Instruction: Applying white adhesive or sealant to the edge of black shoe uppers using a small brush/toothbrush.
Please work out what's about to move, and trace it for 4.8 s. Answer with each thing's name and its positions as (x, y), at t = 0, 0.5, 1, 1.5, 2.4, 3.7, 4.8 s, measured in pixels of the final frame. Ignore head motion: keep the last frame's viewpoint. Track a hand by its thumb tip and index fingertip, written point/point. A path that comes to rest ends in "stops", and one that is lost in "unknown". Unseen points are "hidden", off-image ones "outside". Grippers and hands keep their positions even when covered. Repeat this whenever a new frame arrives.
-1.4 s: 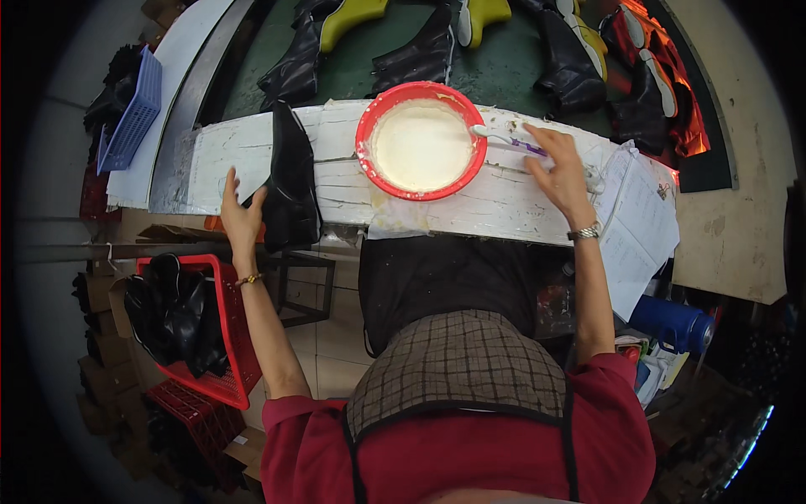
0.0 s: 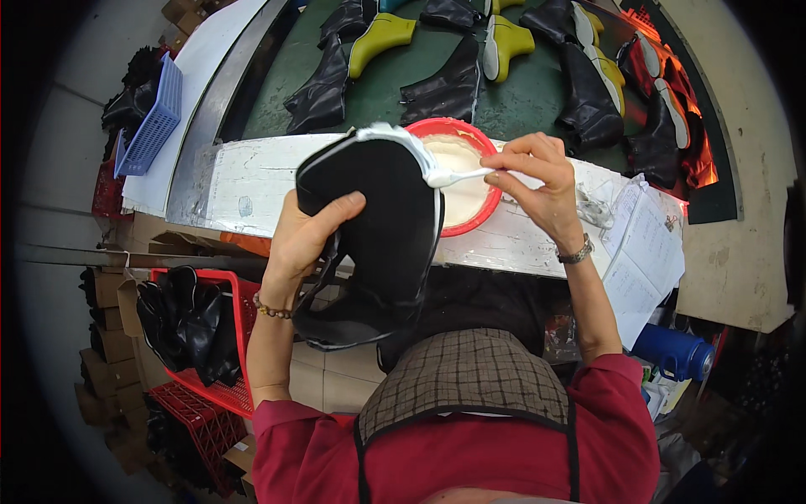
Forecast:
black leather boot upper: (371, 233) (330, 177) (337, 182) (346, 160) (350, 128) (370, 267) (398, 249)
white and purple toothbrush: (479, 174) (484, 178) (502, 173) (433, 195) (442, 216) (427, 164) (462, 162)
left hand: (362, 199)/(361, 182) (331, 148)/(299, 130) (325, 242)/(309, 185) (344, 231)/(320, 193) (350, 190)/(313, 147) (282, 275)/(271, 226) (325, 271)/(329, 218)
right hand: (490, 183)/(487, 164) (494, 176)/(494, 170) (517, 186)/(518, 179) (458, 199)/(459, 187) (464, 220)/(460, 201) (460, 169)/(454, 156) (478, 165)/(473, 153)

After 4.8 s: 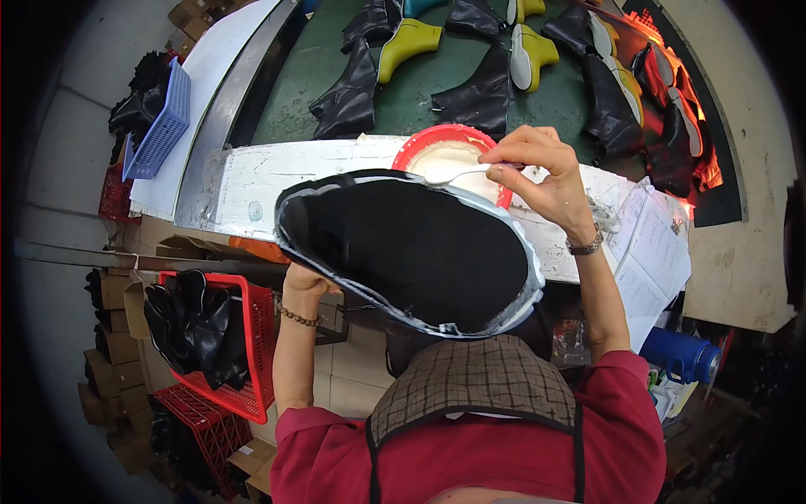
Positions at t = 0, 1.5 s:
black leather boot upper: (409, 255) (270, 156)
white and purple toothbrush: (474, 169) (517, 190)
left hand: (337, 276)/(341, 224) (274, 202)/(270, 193)
right hand: (490, 172)/(485, 159) (530, 184)/(523, 189)

